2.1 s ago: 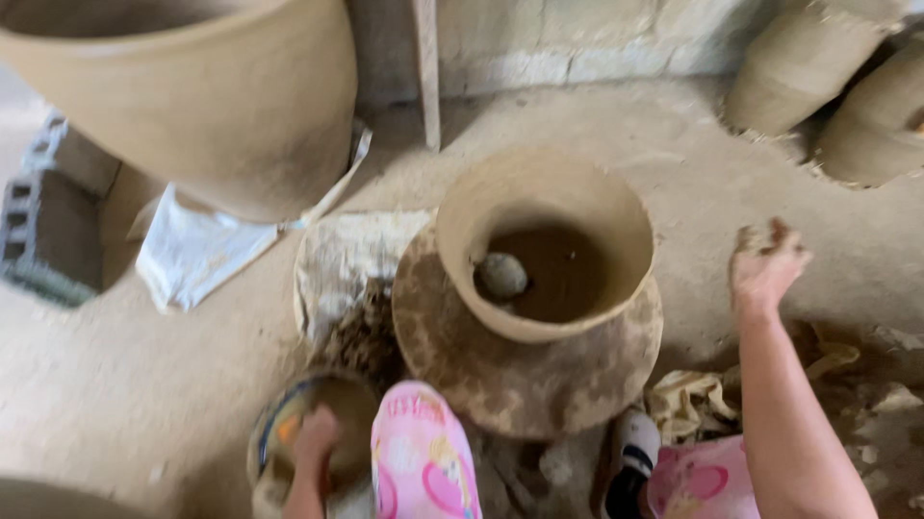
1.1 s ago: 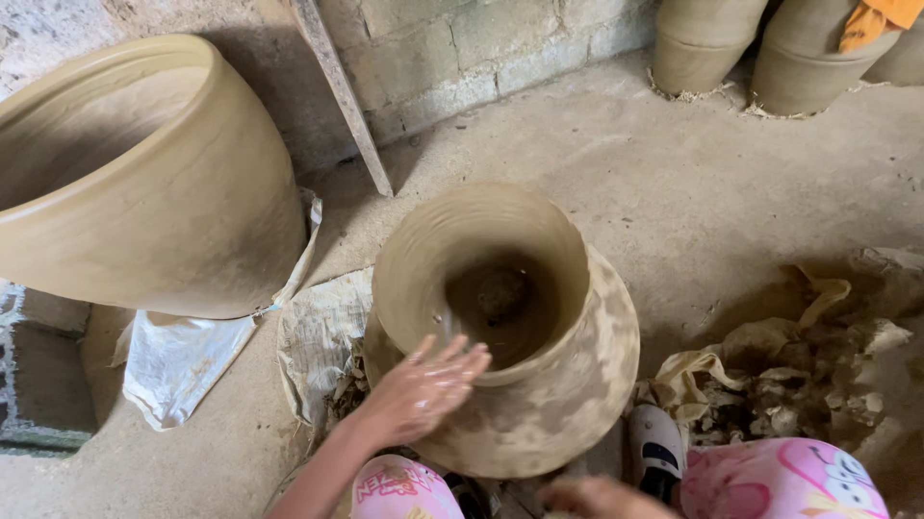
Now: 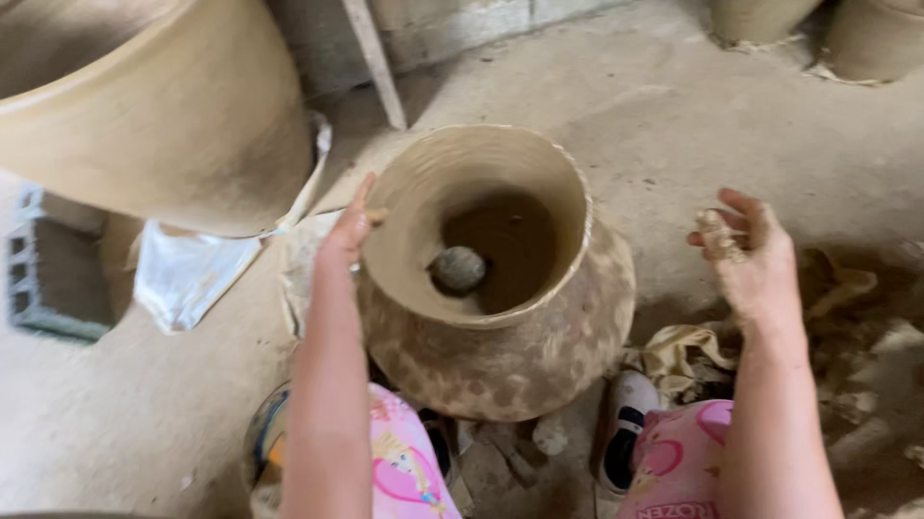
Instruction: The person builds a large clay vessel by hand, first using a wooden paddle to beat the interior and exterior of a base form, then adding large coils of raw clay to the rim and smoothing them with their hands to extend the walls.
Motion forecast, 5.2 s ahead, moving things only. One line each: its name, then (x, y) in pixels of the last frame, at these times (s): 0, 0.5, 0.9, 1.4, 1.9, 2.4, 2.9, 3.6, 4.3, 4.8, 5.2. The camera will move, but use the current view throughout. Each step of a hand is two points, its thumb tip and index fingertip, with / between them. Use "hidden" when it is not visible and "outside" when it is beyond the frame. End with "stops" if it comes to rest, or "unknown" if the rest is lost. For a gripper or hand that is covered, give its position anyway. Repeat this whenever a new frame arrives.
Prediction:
unfinished clay pot: (476, 228) (479, 225) (483, 225) (478, 226) (477, 226) (473, 234) (466, 231) (480, 206) (510, 176) stops
left hand: (384, 219)/(372, 182) (380, 259)/(346, 237) (382, 264)/(361, 235) (379, 261)/(346, 233) (360, 280)/(382, 258) (378, 294)/(392, 269) (374, 275)/(389, 252) (392, 256)/(421, 229) outside (911, 410)/(885, 378) (870, 402)/(860, 394)
right hand: (705, 217)/(723, 194) (668, 217)/(689, 198) (669, 215)/(693, 194) (648, 220)/(668, 199) (604, 214)/(558, 208) (569, 243)/(548, 233) (573, 248)/(546, 240) (615, 219)/(610, 205) outside outside outside

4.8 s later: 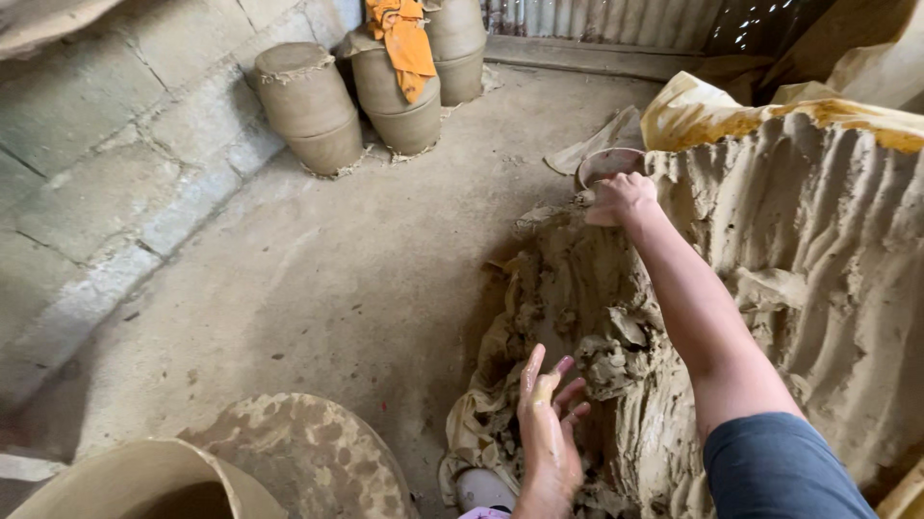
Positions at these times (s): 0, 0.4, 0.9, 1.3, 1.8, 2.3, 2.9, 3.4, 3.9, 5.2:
large clay lump / coil: (614, 223) (636, 275) (652, 412) (567, 392) (531, 376) (525, 375) (561, 359) (574, 377) (540, 357) outside
left hand: (551, 371)/(537, 346) (545, 374)/(547, 358) (563, 391)/(636, 392) (501, 375)/(558, 348) (464, 365)/(512, 338) (461, 363)/(501, 333) (495, 344)/(514, 321) (493, 372)/(535, 330) (465, 360)/(499, 322) outside/(289, 480)
right hand: (597, 210)/(606, 201) (601, 261)/(639, 230) (671, 478)/(649, 415) (580, 258)/(584, 210) (574, 239)/(595, 221) (642, 336)/(690, 321) (569, 432)/(585, 374) (783, 280)/(819, 234) (706, 423)/(729, 410) (478, 385)/(395, 374)

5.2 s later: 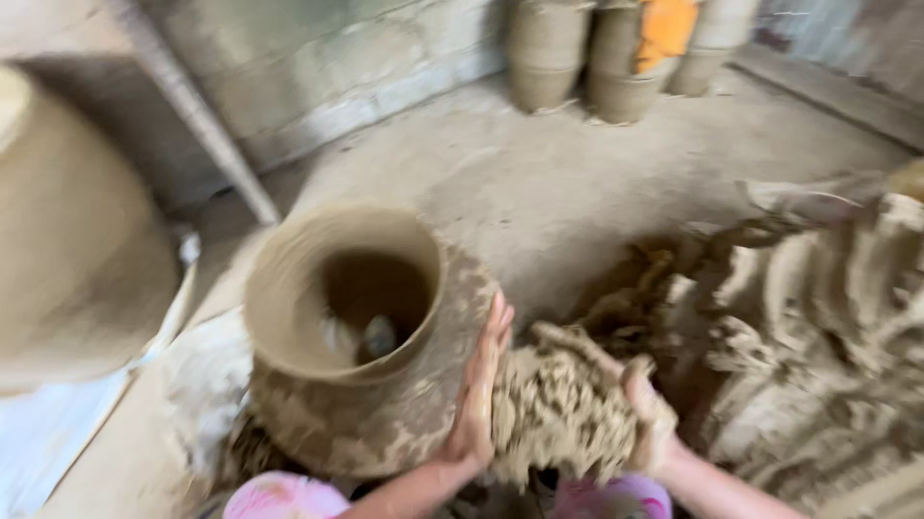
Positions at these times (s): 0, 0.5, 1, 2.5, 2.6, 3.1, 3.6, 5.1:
large clay lump / coil: (560, 411) (351, 451) (387, 446) (348, 467) (337, 476) (285, 475) (302, 461) (365, 449)
left hand: (486, 350)/(499, 300) (237, 500)/(303, 407) (286, 480)/(272, 430) (205, 472)/(244, 389) (241, 473)/(228, 402) outside/(305, 462) (138, 507)/(184, 407) (266, 493)/(259, 405)
right hand: (685, 296)/(591, 281) (418, 410)/(380, 374) (422, 362)/(398, 344) (427, 386)/(429, 362) (412, 392)/(369, 405) (288, 470)/(279, 483) (354, 377)/(295, 379) (397, 386)/(356, 389)

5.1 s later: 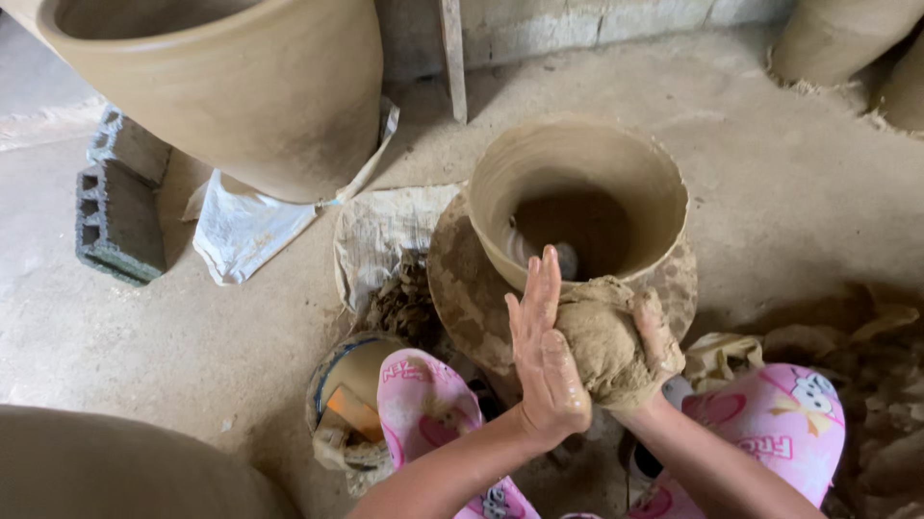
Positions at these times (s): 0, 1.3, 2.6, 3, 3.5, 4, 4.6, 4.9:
unfinished clay pot: (577, 205) (583, 212) (559, 220) (554, 223) (547, 218) (557, 219) (549, 222) (545, 223)
large clay lump / coil: (603, 346) (765, 240) (704, 300) (680, 301) (644, 304) (620, 312) (595, 312) (587, 311)
left hand: (547, 336)/(551, 260) (571, 323)/(577, 260) (522, 329)/(526, 289) (508, 330)/(516, 292) (491, 311)/(510, 289) (491, 282)/(518, 276) (506, 338)/(526, 270) (488, 320)/(500, 287)
right hand: (639, 308)/(582, 290) (847, 188)/(753, 174) (891, 247)/(848, 257) (840, 251)/(795, 262) (761, 237)/(734, 264) (726, 268)/(702, 286) (675, 268)/(657, 281) (664, 271)/(649, 279)

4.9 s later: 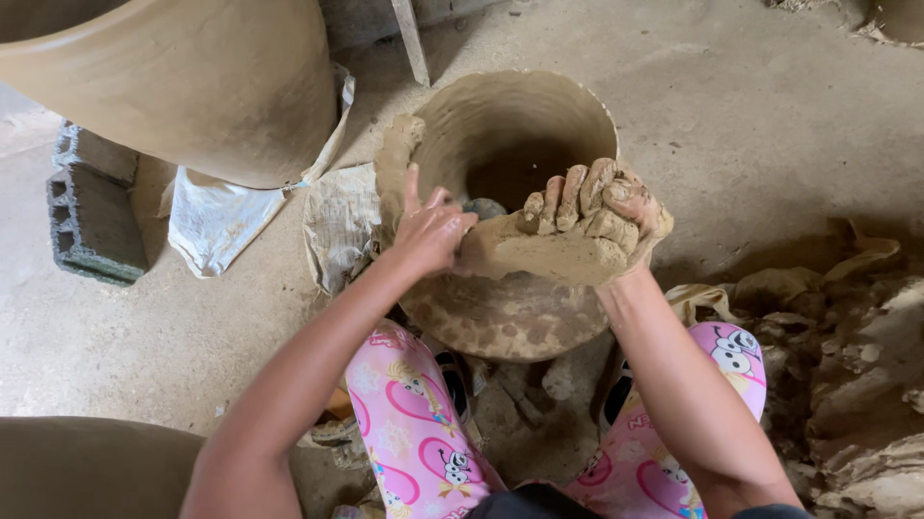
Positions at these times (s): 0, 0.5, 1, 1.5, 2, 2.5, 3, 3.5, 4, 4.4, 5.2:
unfinished clay pot: (505, 159) (496, 163) (495, 164) (501, 166) (501, 170) (503, 166) (496, 162) (498, 158) (489, 164) (485, 157) (619, 133)
large clay lump / coil: (552, 251) (532, 255) (520, 260) (522, 262) (528, 249) (530, 245) (527, 246) (514, 246) (498, 251) hidden hidden
left hand: (458, 270)/(469, 233) (466, 295)/(474, 207) (485, 295)/(504, 192) (495, 275)/(510, 236) (506, 294)/(496, 217) (490, 276)/(478, 257) (495, 250)/(491, 242) (488, 253)/(492, 230) (498, 268)/(501, 220) (499, 293)/(499, 213) (703, 303)/(714, 207)
right hand: (618, 199)/(605, 210) (584, 210)/(573, 217) (559, 213)/(548, 218) (544, 220)/(526, 201) (535, 254)/(534, 187) (530, 250)/(524, 188) (541, 272)/(520, 198) (559, 268)/(511, 192) (608, 237)/(634, 118) (631, 231)/(693, 95) outside

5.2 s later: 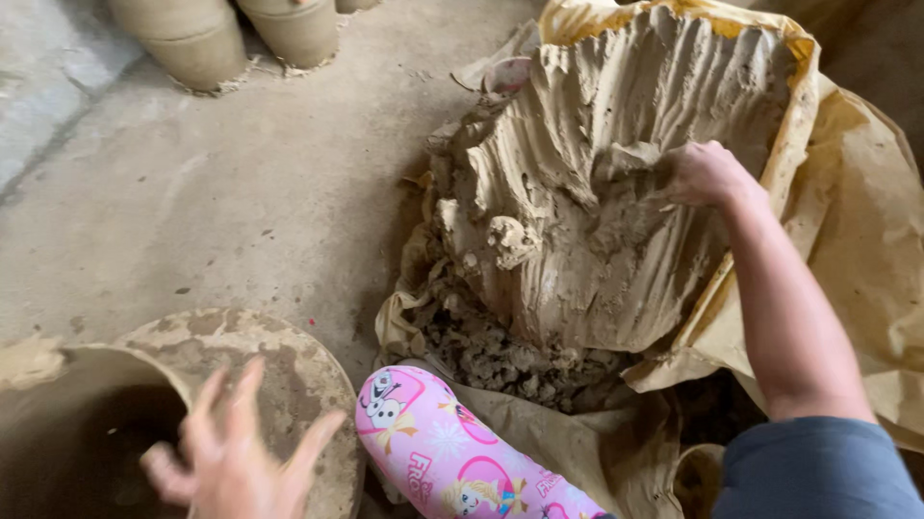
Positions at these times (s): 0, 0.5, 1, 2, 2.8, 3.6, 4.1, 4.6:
smaller clay lump: (671, 180) (587, 281) (554, 378) (310, 418) (407, 389) (357, 399) (376, 364) (374, 406)
left hand: (334, 423)/(251, 374) (427, 342)/(388, 297) (422, 353)/(402, 317) (224, 410)/(300, 356) (359, 362)/(398, 344) (289, 382)/(345, 341) (319, 361)/(357, 339) (253, 429)/(299, 343)
right hand: (643, 207)/(658, 171) (573, 291)/(586, 280) (551, 396)/(562, 378) (581, 254)/(589, 218) (410, 378)/(412, 349) (577, 296)/(599, 278) (582, 244)/(584, 210) (394, 278)/(369, 313)

